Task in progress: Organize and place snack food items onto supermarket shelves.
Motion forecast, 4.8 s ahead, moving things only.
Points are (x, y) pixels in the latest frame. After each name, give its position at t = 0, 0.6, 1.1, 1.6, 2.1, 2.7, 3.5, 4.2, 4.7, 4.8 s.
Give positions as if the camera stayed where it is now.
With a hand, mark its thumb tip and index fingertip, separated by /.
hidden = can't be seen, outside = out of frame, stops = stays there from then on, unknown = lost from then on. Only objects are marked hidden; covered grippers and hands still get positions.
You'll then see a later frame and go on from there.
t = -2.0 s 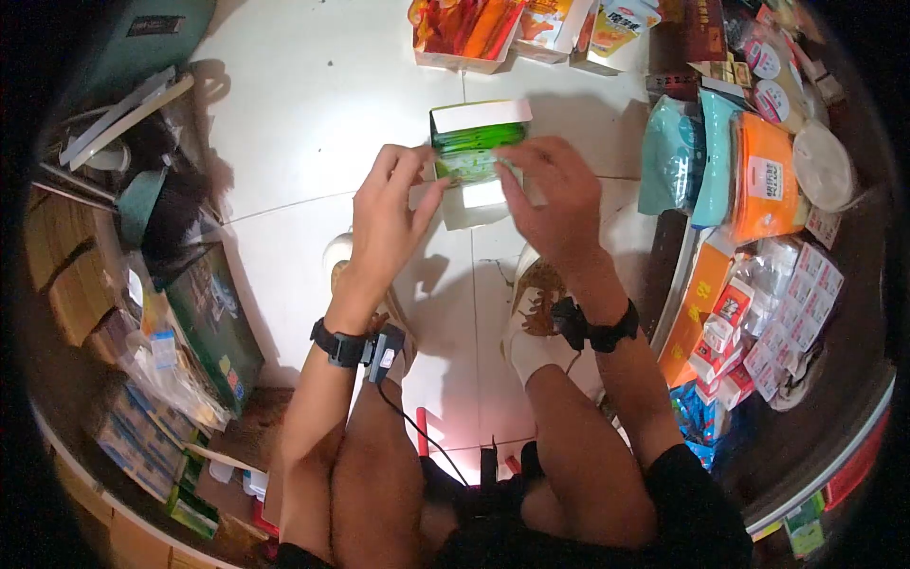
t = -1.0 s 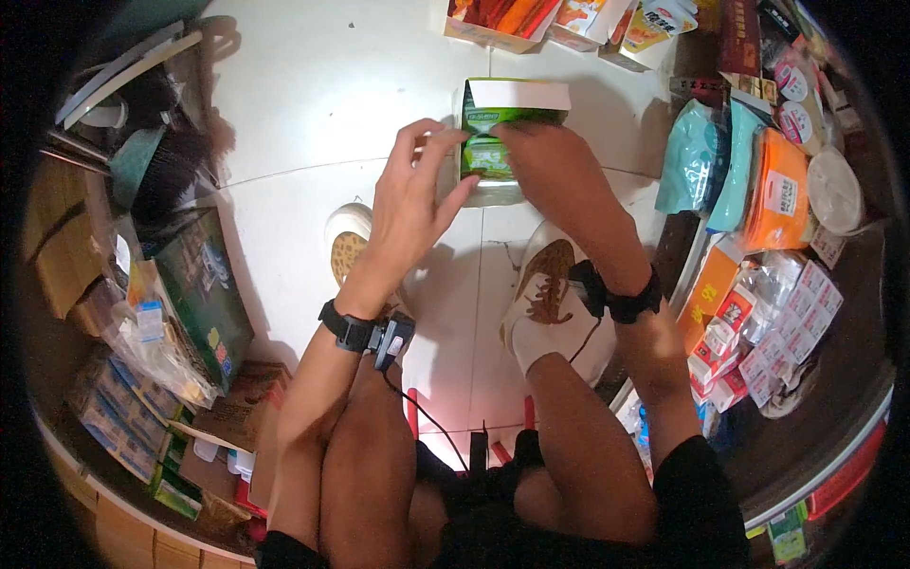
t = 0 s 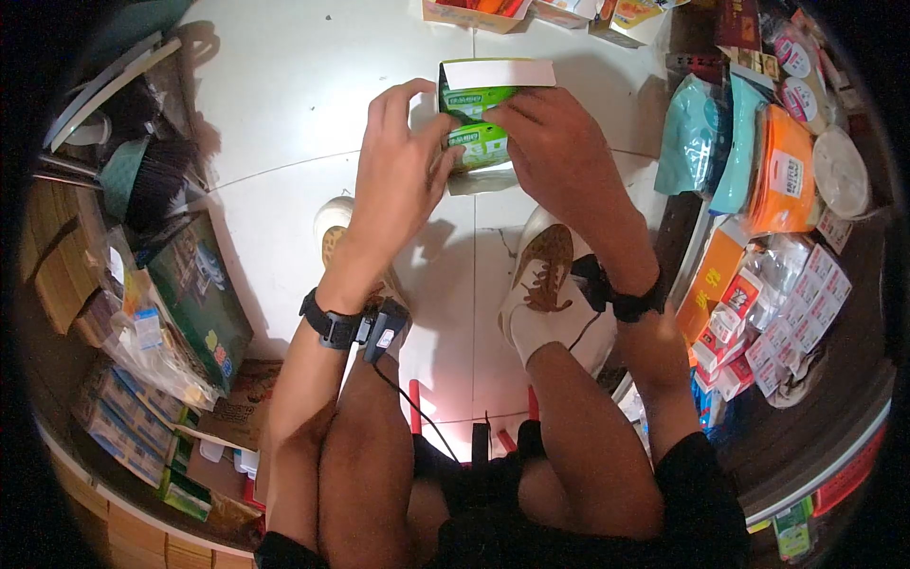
left hand: (452, 141)/(449, 121) (457, 145)/(457, 116) (466, 156)/(460, 143) (465, 159)/(457, 144) (464, 160)/(458, 146) (463, 159)/(463, 143) (464, 150)/(466, 127) (456, 152)/(460, 131) (438, 156)/(465, 112) (436, 157)/(464, 111)
right hand: (516, 132)/(497, 106) (529, 145)/(504, 123) (521, 117)/(505, 90) (513, 119)/(500, 93) (511, 129)/(503, 106) (493, 135)/(484, 123) (506, 114)/(497, 95) (491, 124)/(488, 114) (487, 87)/(471, 65) (485, 90)/(473, 69)

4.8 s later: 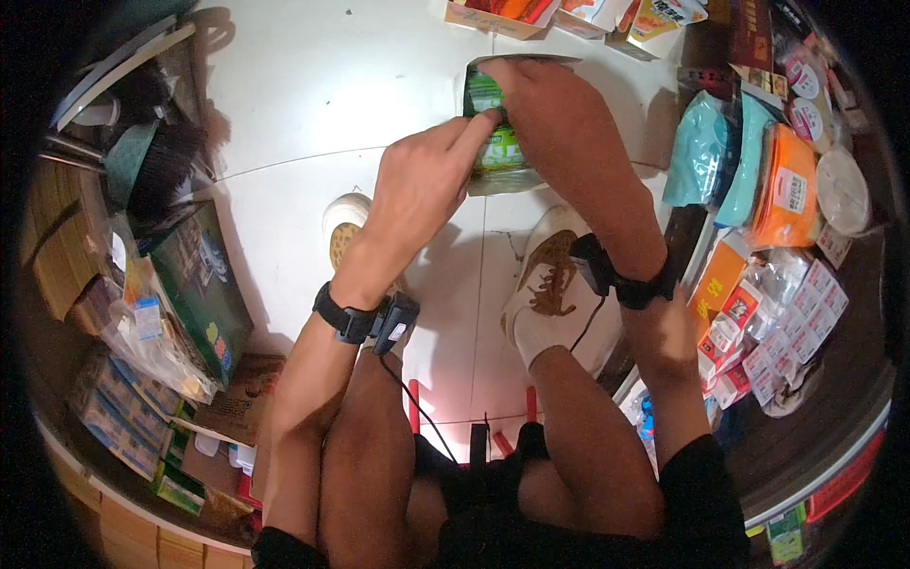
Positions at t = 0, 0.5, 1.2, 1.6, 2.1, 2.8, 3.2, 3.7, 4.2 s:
left hand: (457, 158)/(488, 114) (466, 157)/(483, 128) (490, 144)/(490, 101) (492, 94)/(477, 59) (481, 154)/(459, 87) unknown
right hand: (511, 96)/(501, 74) (493, 97)/(488, 85) (571, 113)/(576, 85) (539, 82)/(538, 69) (546, 114)/(555, 97) unknown

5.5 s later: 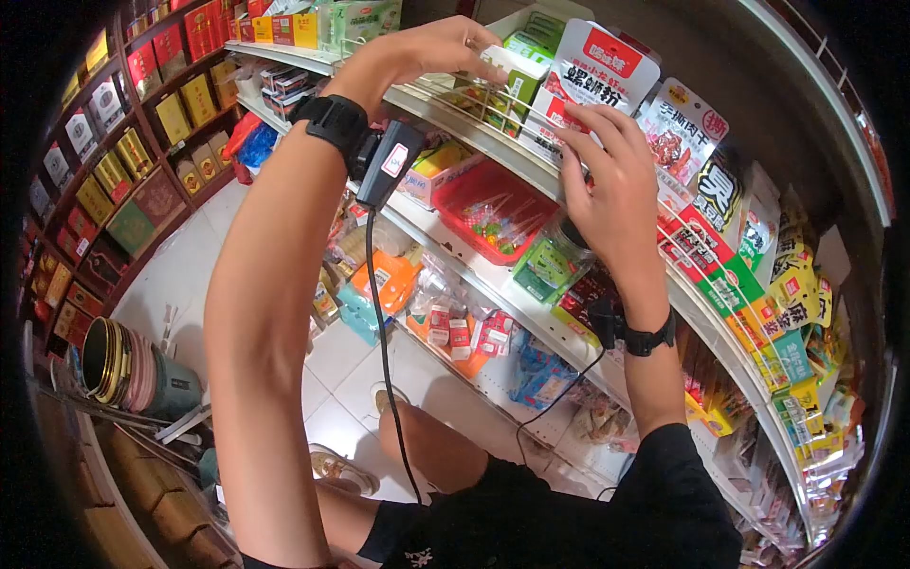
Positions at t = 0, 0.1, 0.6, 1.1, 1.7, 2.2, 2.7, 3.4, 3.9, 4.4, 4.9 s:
box of green snack packets: (518, 68) (514, 75) (485, 79) (495, 56) (496, 83) (493, 66) stops
orange box of yellow snack packets: (775, 296) (775, 296) (775, 296) (775, 296) (775, 296) (775, 296) (771, 312) (772, 325) (772, 316) (766, 316) (787, 314)
left hand: (500, 78)/(500, 65) (493, 72)/(490, 50) (523, 72)/(512, 51) (564, 74)/(553, 30) (556, 121)/(567, 58) (761, 290)/(783, 281) (771, 311)/(769, 295) (771, 323)/(768, 304) (754, 287)/(763, 272) (755, 291)/(757, 279) (757, 294)/(758, 284)
right hand: (568, 149)/(564, 129) (555, 171)/(551, 151) (549, 302)/(546, 287) (597, 314)/(596, 296) (640, 372)/(639, 362) (808, 371)/(814, 356) (813, 377)/(818, 368) (795, 367)/(804, 353) (781, 339)/(787, 330) (782, 335)/(787, 329) (800, 369)/(807, 358)

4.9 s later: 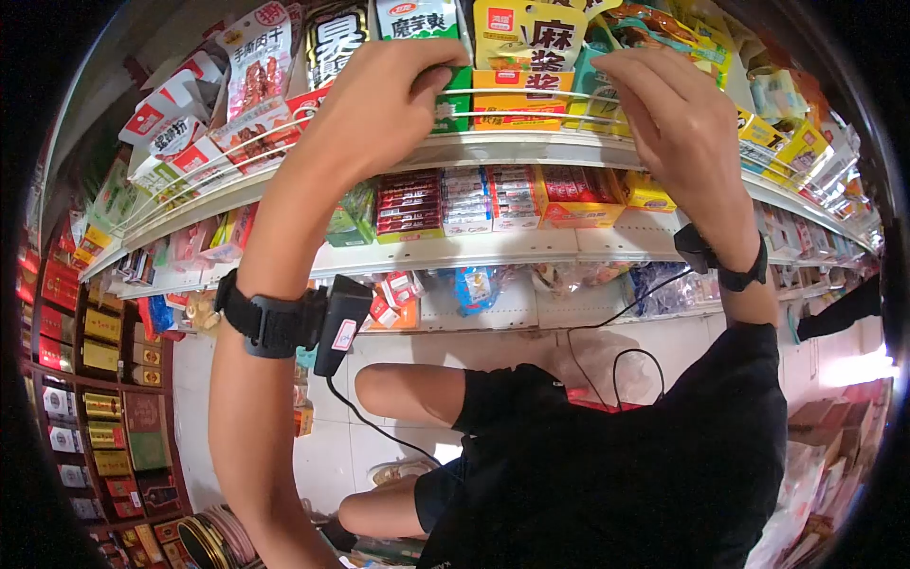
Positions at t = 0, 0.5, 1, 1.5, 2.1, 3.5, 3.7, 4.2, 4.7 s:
box of green snack packets: (156, 179) (156, 179) (156, 179) (156, 179) (156, 179) (156, 179) (156, 179) (168, 164) (169, 166)
green box of white-green konjac packets: (431, 64) (427, 60) (415, 69) (419, 62) (417, 22) stops
red box of black tofu packets: (333, 68) (333, 68) (342, 79) (332, 84) (328, 88) (321, 86) (321, 84) (314, 79) (314, 79)
box of pink-white jerky packets: (259, 88) (259, 88) (259, 88) (257, 75) (261, 100) stops
box of red-white noodle packets: (178, 135) (178, 135) (178, 135) (178, 135) (178, 135) (178, 123) (180, 128) (206, 125) (206, 125)
left hand: (444, 74)/(450, 60) (437, 72)/(440, 58) (341, 86)/(349, 73) (274, 92)/(276, 71) (259, 118)/(263, 95) (190, 149)/(196, 135) (177, 152)/(185, 144) (136, 152)/(148, 138) (144, 157)/(156, 131)
right hand: (623, 86)/(608, 63) (610, 85)/(601, 64) (443, 94)/(403, 64) (424, 94)/(395, 69) (362, 94)/(344, 78) (351, 94)/(341, 79) stops

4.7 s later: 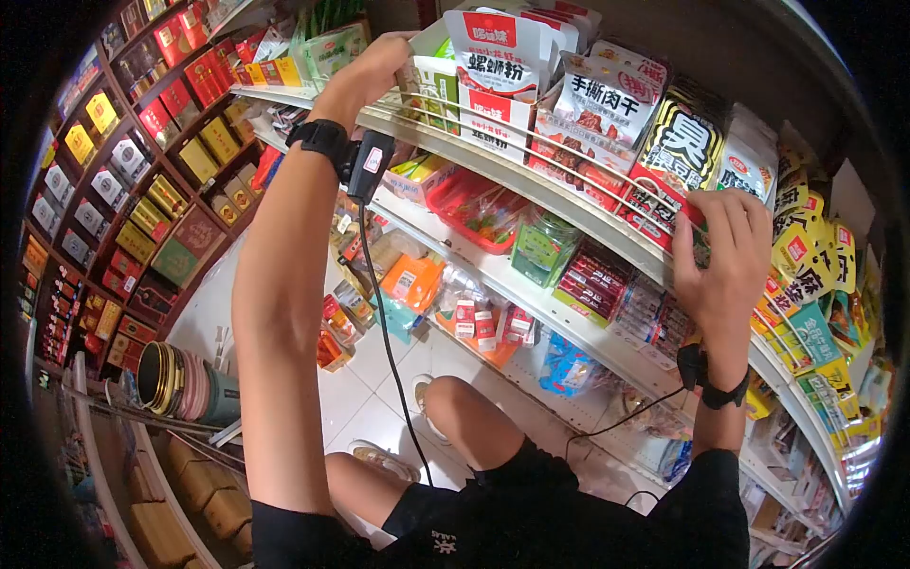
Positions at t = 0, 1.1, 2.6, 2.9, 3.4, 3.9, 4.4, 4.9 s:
red box of orange snack packets: (328, 350) (328, 350) (347, 363) (344, 362) (336, 362) (317, 359) (336, 360) (340, 360)
single orange snack packet: hidden hidden hidden hidden (331, 358) (322, 340) (333, 335) (330, 346)
left hand: (420, 49)/(443, 38) (338, 380)/(330, 373) (337, 378)/(335, 369) (337, 377)/(332, 369) (325, 367)/(323, 366) (313, 353)/(310, 346) (335, 357)/(332, 349) (337, 362)/(334, 356)
right hand: (689, 212)/(696, 197) (356, 362)/(344, 355) (351, 364)/(340, 363) (348, 362)/(343, 364) (337, 355)/(335, 351) (328, 342)/(324, 333) (334, 332)/(337, 331) (334, 344)/(334, 342)

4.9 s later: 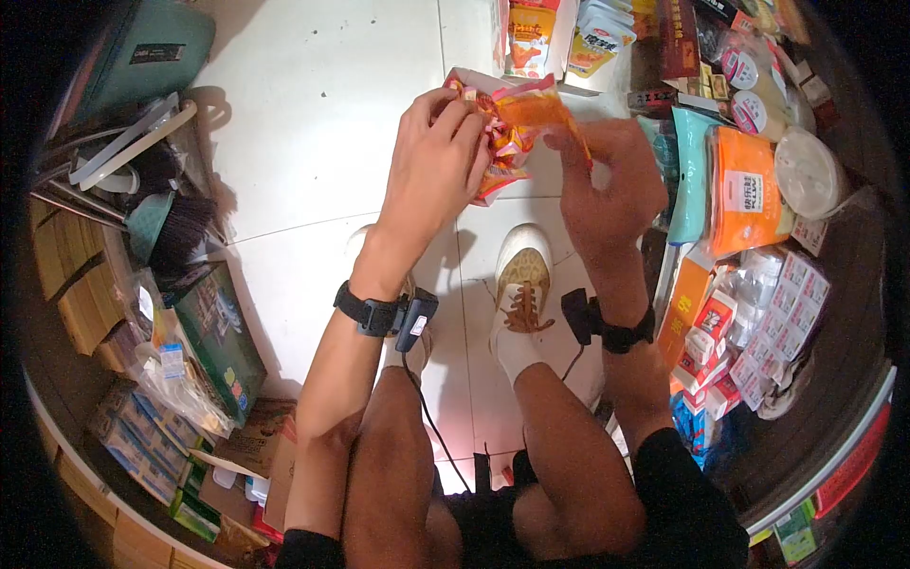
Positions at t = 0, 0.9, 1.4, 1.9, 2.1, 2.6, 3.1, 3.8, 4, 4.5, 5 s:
left hand: (482, 139)/(484, 115) (422, 132)/(424, 106) (448, 175)/(442, 144) (446, 170)/(442, 146) (434, 174)/(445, 153) (423, 171)/(450, 151) (463, 156)/(462, 132) (424, 191)/(426, 149) (420, 171)/(417, 155) (451, 171)/(442, 160) (407, 182)/(414, 133)
right hand: (556, 124)/(569, 126) (530, 116)/(536, 106) (514, 179)/(520, 162) (478, 140)/(477, 116) (475, 134)/(480, 126) (521, 143)/(519, 132) (501, 155)/(497, 144) (454, 162)/(461, 151) (503, 146)/(507, 142) (500, 191)/(508, 175) (519, 156)/(532, 125)

